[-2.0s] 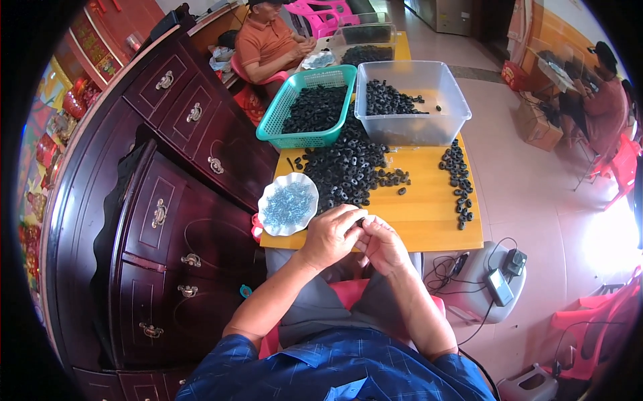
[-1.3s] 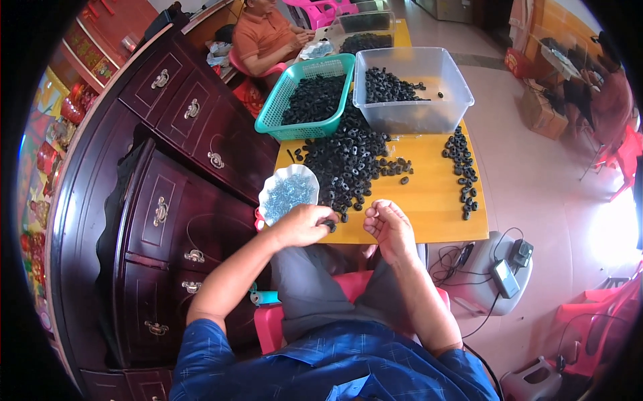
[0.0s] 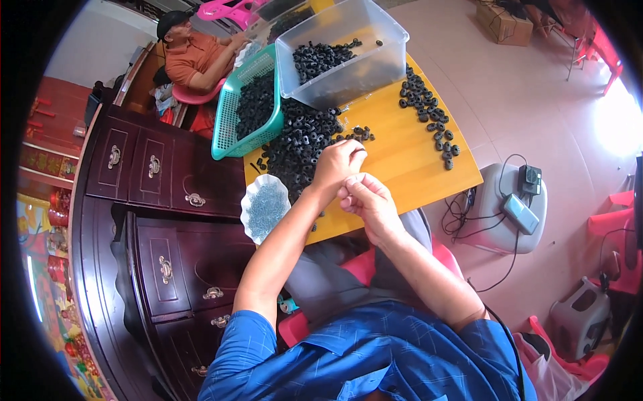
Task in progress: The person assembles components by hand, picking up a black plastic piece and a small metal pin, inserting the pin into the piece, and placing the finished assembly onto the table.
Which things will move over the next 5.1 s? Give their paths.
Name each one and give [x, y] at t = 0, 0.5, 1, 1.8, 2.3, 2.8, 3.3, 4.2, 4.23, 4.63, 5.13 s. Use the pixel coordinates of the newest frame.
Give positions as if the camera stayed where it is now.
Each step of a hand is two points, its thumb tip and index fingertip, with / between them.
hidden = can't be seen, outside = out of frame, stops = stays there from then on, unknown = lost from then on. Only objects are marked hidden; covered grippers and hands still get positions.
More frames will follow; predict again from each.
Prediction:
black oval plastic piece: [360, 150] [328, 232] hidden hidden [306, 248] [324, 250] [337, 260] [325, 252] [325, 252] [328, 259] [314, 255]
left hand: [363, 154]/[362, 151] [329, 231]/[334, 230] [342, 260]/[349, 254] [332, 252]/[334, 243] [306, 249]/[307, 240] [329, 258]/[326, 251] [340, 265]/[339, 256] [330, 254]/[326, 248] [330, 255]/[326, 248] [333, 265]/[329, 256] [318, 259]/[315, 251]
right hand: [351, 179]/[347, 185] [371, 124]/[371, 123] [378, 95]/[376, 95] [338, 183]/[341, 181] [319, 239]/[318, 234] [317, 227]/[317, 225] [324, 222]/[324, 222] [331, 249]/[334, 245] [333, 249]/[336, 244] [339, 177]/[342, 174] [379, 121]/[385, 117]

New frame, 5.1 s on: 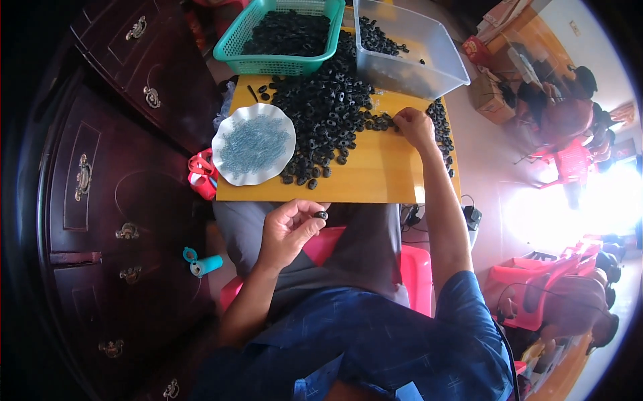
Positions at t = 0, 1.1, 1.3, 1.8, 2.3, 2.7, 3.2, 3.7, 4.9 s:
left hand: [323, 221]/[322, 212] [318, 214]/[318, 209] [320, 216]/[320, 210] [320, 216]/[320, 213] [319, 214]/[318, 212] [320, 211]/[319, 202] [318, 215]/[315, 194] [318, 214]/[316, 198] [327, 222]/[326, 218]
right hand: [396, 119]/[398, 118] [339, 210]/[331, 208] [335, 212]/[331, 207] [335, 217]/[333, 214] [326, 213]/[329, 214] [325, 212]/[324, 215] [327, 203]/[319, 209] [323, 204]/[318, 213] [402, 121]/[401, 117]

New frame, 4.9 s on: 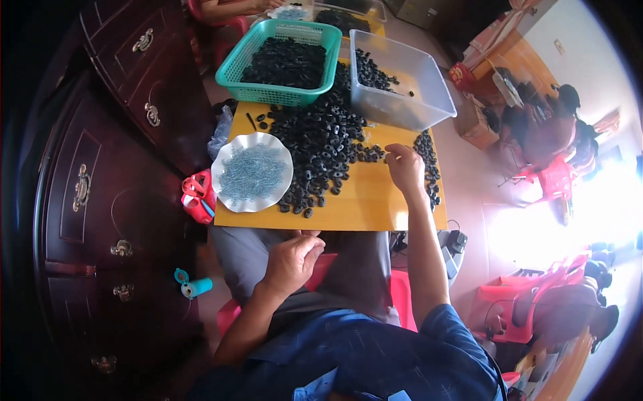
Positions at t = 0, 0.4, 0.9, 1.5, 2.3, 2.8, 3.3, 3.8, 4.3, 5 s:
black oval plastic piece: hidden hidden [384, 149] [313, 227] [308, 241] [303, 236] [300, 233] [299, 230] [307, 227] [310, 229]
left hand: [322, 250]/[321, 247] [321, 255]/[320, 247] [320, 251]/[318, 242] [312, 237]/[308, 220] [302, 239]/[307, 231] [298, 235]/[298, 218] [300, 238]/[297, 225] [299, 233]/[301, 223] [302, 231]/[304, 221] [307, 234]/[308, 223]
right hand: [391, 154]/[390, 149] [385, 155]/[385, 151] [384, 156]/[389, 150] [322, 226]/[316, 220] [384, 141]/[386, 137] [376, 143]/[378, 140] [376, 149]/[380, 143] [381, 140]/[384, 136] [332, 215]/[331, 212] [320, 231]/[321, 227]

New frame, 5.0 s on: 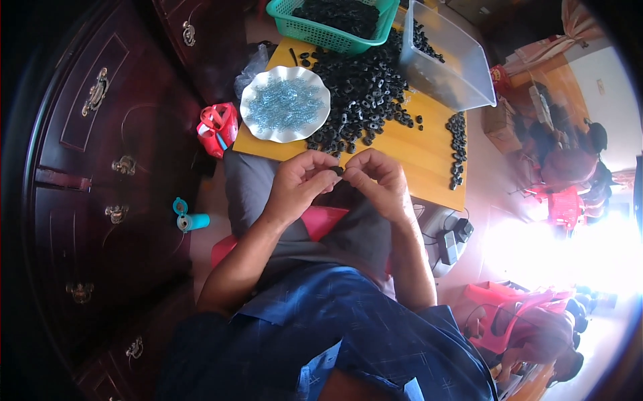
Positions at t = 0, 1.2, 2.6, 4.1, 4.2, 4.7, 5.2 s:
right hand: [348, 174]/[349, 170] [422, 127]/[426, 128] [347, 172]/[345, 168] [343, 172]/[336, 174] [342, 173]/[334, 176] [352, 167]/[335, 172] [346, 163]/[330, 169]

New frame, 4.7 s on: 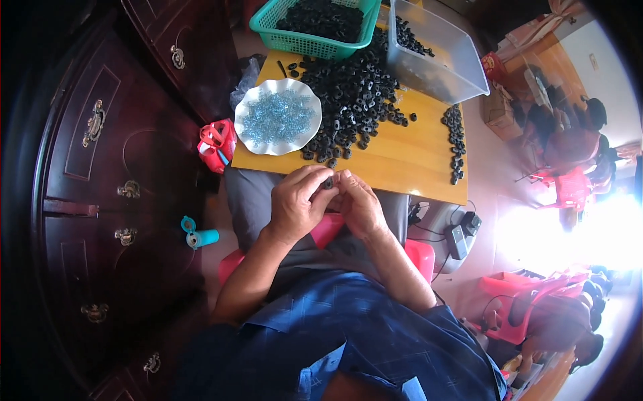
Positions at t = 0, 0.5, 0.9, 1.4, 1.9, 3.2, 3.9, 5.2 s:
black oval plastic piece: [413, 117] [413, 117] [413, 117] hidden hidden [322, 177] [323, 179] [333, 174]
left hand: [333, 189]/[331, 171] [332, 186]/[330, 163] [322, 177]/[319, 171] [329, 181]/[327, 177] [330, 183]/[329, 180] [321, 180]/[319, 174] stops
right hand: [348, 172]/[332, 178] [342, 168]/[327, 175] [339, 130]/[341, 138] [398, 79]/[398, 74] [413, 120]/[415, 116] [386, 121]/[383, 125] [401, 100]/[403, 97] [346, 175]/[344, 171]

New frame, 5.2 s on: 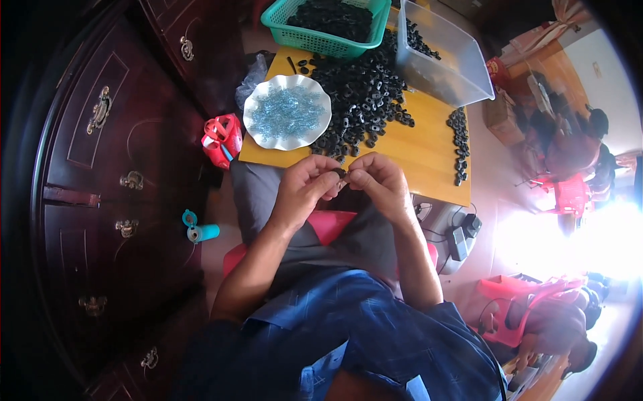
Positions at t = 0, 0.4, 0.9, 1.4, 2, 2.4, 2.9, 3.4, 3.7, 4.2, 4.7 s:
right hand: [355, 173]/[352, 169] [350, 179]/[350, 179] [349, 186]/[350, 190] [407, 110]/[409, 108] [407, 112]/[404, 109] [408, 111]/[408, 106] [386, 146]/[384, 141] [350, 171]/[347, 172] [348, 174]/[347, 174] [343, 176]/[345, 180] [350, 170]/[347, 169]

